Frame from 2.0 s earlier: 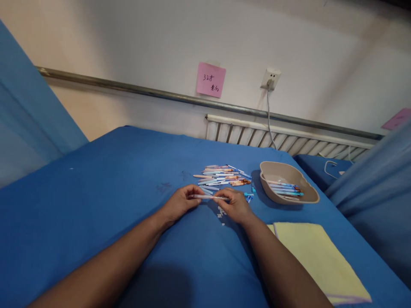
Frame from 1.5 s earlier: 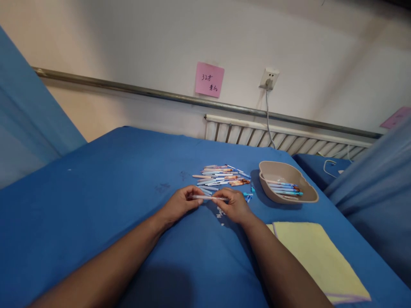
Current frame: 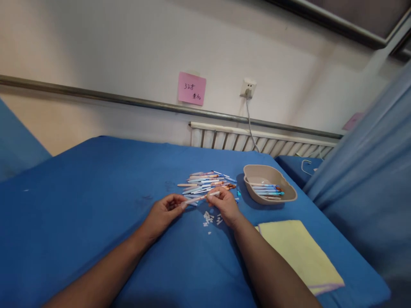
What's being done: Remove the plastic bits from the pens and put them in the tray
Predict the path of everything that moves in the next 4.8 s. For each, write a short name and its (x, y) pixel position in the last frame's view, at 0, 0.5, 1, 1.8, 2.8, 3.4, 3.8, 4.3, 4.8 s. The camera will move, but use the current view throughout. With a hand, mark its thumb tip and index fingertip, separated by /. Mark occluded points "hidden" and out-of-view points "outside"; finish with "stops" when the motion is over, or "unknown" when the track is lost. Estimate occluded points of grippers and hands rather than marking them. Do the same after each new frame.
pale pink pen: (200, 198) (195, 200) (191, 204) (259, 182) hidden hidden hidden hidden hidden
white pen refill: hidden hidden (216, 197) (216, 197) (216, 197) (212, 200) (212, 201) (219, 187) (231, 188)
left hand: (190, 206)/(187, 203) (191, 205)/(187, 201) (193, 211)/(192, 203) (192, 208)/(191, 205) (189, 204)/(188, 202) (183, 199)/(183, 197) (183, 197)/(182, 196) (196, 202)/(200, 200) (211, 197)/(211, 199)
right hand: (208, 197)/(210, 197) (203, 200)/(206, 201) (195, 209)/(192, 207) (266, 182)/(265, 183) (242, 197)/(237, 195) (221, 202)/(218, 200) (222, 204)/(218, 202) (223, 195)/(221, 194) (227, 186)/(227, 191)

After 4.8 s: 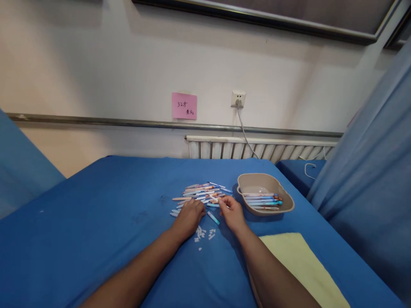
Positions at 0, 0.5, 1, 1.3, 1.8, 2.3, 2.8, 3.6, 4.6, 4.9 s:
white pen refill: (223, 202) (221, 207) (216, 208) (217, 208) (216, 210) (211, 215) (206, 223) (209, 214) (205, 220) (205, 221)
left hand: (205, 212)/(205, 214) (196, 213)/(193, 213) (198, 214)/(197, 212) (199, 215)/(197, 213) (200, 216)/(198, 214) (201, 217)/(198, 215) (202, 220)/(199, 214) (176, 215)/(177, 215) (185, 216)/(187, 215) (186, 218)/(189, 216)
right hand: (219, 200)/(220, 205) (216, 207)/(218, 209) (219, 206)/(219, 207) (219, 205)/(219, 208) (217, 207)/(218, 209) (211, 213)/(213, 216) (202, 224)/(206, 223) (210, 215)/(206, 210) (207, 220)/(204, 219) (206, 221)/(204, 220)

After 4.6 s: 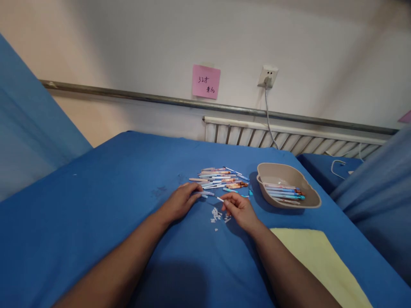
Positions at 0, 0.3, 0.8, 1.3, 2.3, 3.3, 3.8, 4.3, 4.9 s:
white pen refill: (222, 201) (221, 202) (220, 203) (227, 210) (228, 194) (213, 191) (208, 182) (208, 182) (219, 194)
pale blue pen barrel: (202, 196) (203, 196) (208, 199) (215, 210) (216, 201) (200, 206) (199, 200) (200, 201) (200, 209)
blue and teal pen top: (229, 203) (229, 203) (229, 203) (229, 203) (229, 203) (229, 203) (229, 203) (226, 203) (236, 192)
left hand: (202, 195)/(203, 194) (202, 196)/(205, 195) (207, 200)/(209, 200) (218, 212)/(221, 211) (216, 200)/(217, 202) (211, 195)/(214, 198) (203, 189)/(209, 188) (204, 190)/(209, 187) (212, 201)/(214, 198)
right hand: (224, 201)/(221, 200) (223, 202)/(220, 201) (223, 204)/(220, 204) (229, 194)/(222, 195) (242, 187)/(233, 188) (231, 191)/(228, 190) (232, 192)/(232, 192) (227, 204)/(225, 200) (234, 189)/(233, 186)

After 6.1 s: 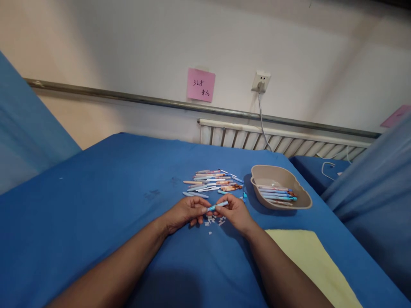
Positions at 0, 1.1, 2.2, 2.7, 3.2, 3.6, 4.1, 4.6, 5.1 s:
white pen refill: hidden hidden (218, 196) (216, 196) (215, 204) (215, 203) (213, 199) (215, 205) (222, 199)
pale blue pen barrel: (200, 213) (201, 211) (201, 206) (199, 204) (202, 212) (202, 211) (196, 213) stops
blue and teal pen top: (218, 206) (218, 208) (241, 188) (235, 185) (225, 200) (224, 194) (224, 203) (224, 211) (224, 211)
right hand: (214, 208)/(218, 206) (214, 212)/(215, 207) (236, 188)/(234, 186) (238, 187)/(236, 188) (221, 200)/(220, 201) (229, 195)/(226, 195) (224, 202)/(222, 203) (220, 200)/(219, 199) (234, 189)/(233, 196)

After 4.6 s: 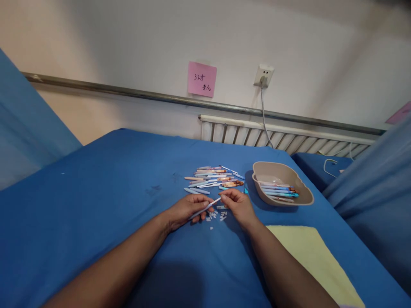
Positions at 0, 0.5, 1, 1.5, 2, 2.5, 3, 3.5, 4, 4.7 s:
white pen refill: (216, 201) (224, 195) (226, 194) (225, 194) stops
pale blue pen barrel: (200, 212) (199, 210) (198, 209) (201, 206) (199, 198) (199, 194) (199, 199) (202, 196) (203, 194) (199, 191)
left hand: (212, 203)/(215, 203) (210, 202)/(213, 201) (209, 201)/(211, 201) (210, 202)/(209, 202) (202, 200)/(203, 200) (201, 197)/(202, 192) (202, 199)/(202, 198) (205, 202)/(207, 200) (209, 197)/(208, 199) (208, 195)/(206, 197)
right hand: (222, 196)/(220, 195) (236, 185)/(234, 192) stops

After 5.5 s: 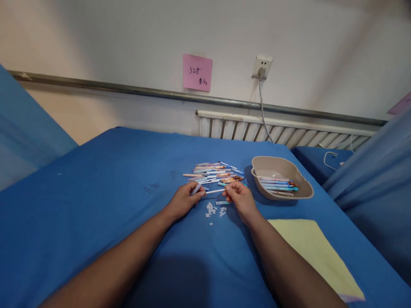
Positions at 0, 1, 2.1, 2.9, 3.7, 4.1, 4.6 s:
white pen refill: (216, 192) (222, 185) (218, 191) (215, 202) (203, 178) stops
pale blue pen barrel: (196, 188) (200, 189) (200, 194) (205, 207) (197, 197) stops
left hand: (207, 193)/(204, 194) (203, 189)/(206, 194) (205, 195)/(208, 196) (214, 203)/(215, 210) (202, 187)/(205, 189) stops
right hand: (225, 186)/(226, 190) (234, 180)/(233, 186) (229, 183)/(229, 188) (215, 197)/(212, 201) (237, 179)/(238, 181) (224, 192)/(224, 193) (224, 203)/(221, 199)

